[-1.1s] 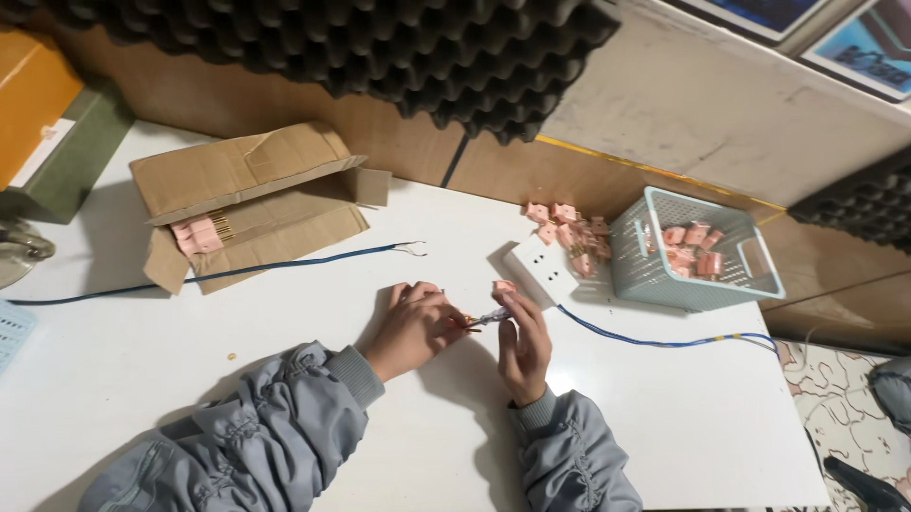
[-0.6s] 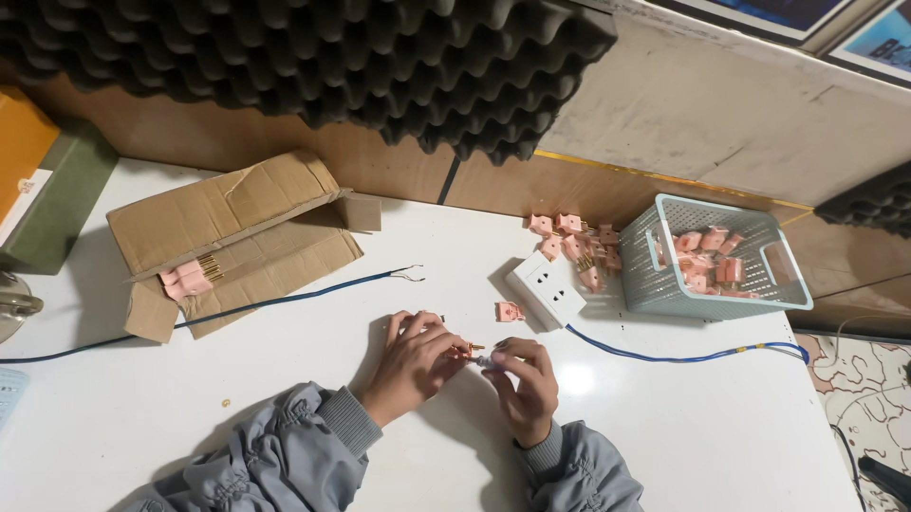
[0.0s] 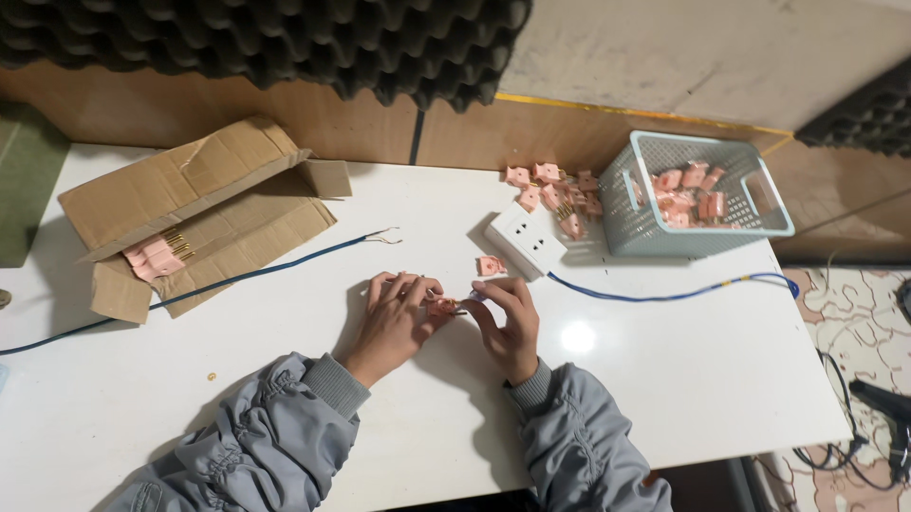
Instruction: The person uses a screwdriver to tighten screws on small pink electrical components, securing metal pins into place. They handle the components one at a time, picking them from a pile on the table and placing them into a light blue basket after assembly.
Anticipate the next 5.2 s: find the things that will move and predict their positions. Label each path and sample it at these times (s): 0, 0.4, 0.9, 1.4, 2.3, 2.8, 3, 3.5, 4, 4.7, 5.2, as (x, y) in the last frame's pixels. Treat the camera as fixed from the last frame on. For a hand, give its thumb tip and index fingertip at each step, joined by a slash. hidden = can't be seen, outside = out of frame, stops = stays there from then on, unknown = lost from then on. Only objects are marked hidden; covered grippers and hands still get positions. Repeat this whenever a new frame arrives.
small clear-handled screwdriver: (473, 299) (474, 309) (470, 307) (515, 290) (521, 286) stops
pink plug cover: (490, 266) (490, 266) (490, 266) (490, 266) (479, 285) (472, 296) (457, 300) (448, 304) (445, 307) (445, 302) (453, 303)
left hand: (440, 320)/(441, 299) (450, 324)/(444, 302) (447, 320)/(444, 298) (451, 323)/(439, 298) (446, 326)/(437, 286) (447, 324)/(443, 287) (459, 322)/(451, 285) (442, 326)/(433, 272) (431, 318)/(438, 285) (437, 315)/(438, 293) (443, 313)/(448, 298)
right hand: (472, 301)/(479, 278) (472, 312)/(467, 286) (472, 306)/(472, 284) (513, 300)/(526, 291) (492, 267)/(477, 259) (479, 303)/(472, 288) (469, 305)/(457, 292) (457, 315)/(448, 296) (457, 316)/(446, 304) (458, 315)/(447, 297) (459, 319)/(455, 295)

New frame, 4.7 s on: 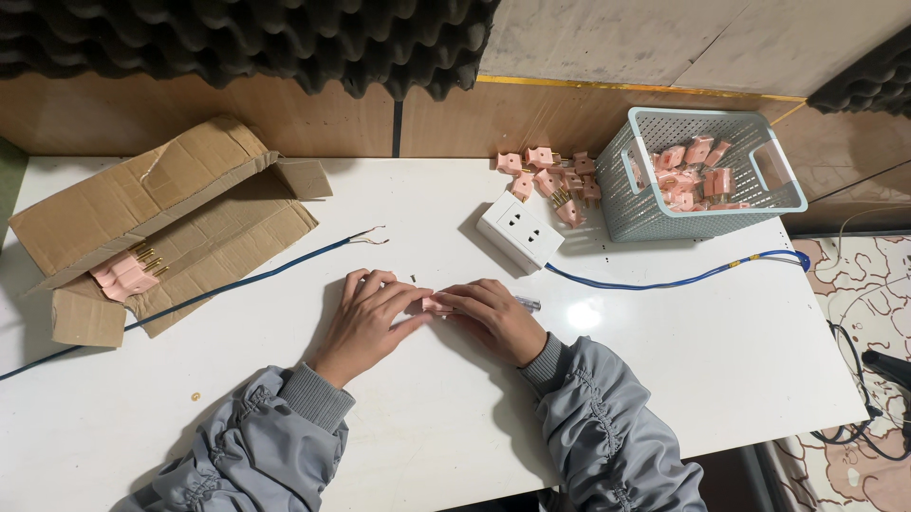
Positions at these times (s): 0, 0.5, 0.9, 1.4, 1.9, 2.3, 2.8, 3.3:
pink plug cover: (437, 303) (446, 304) (446, 305) (443, 304) (447, 300) (446, 302) (447, 302) (473, 274)
left hand: (429, 317)/(429, 295) (433, 317)/(438, 300) (434, 317)/(437, 300) (446, 318)/(441, 293) (440, 317)/(433, 277) (437, 318)/(435, 281) (441, 318)/(441, 292) (426, 309)/(419, 267)
right hand: (451, 318)/(438, 298) (452, 322)/(447, 296) (456, 321)/(450, 298) (453, 322)/(445, 297) (457, 316)/(460, 285) (453, 320)/(455, 291) (454, 317)/(455, 290) (481, 292)/(489, 262)

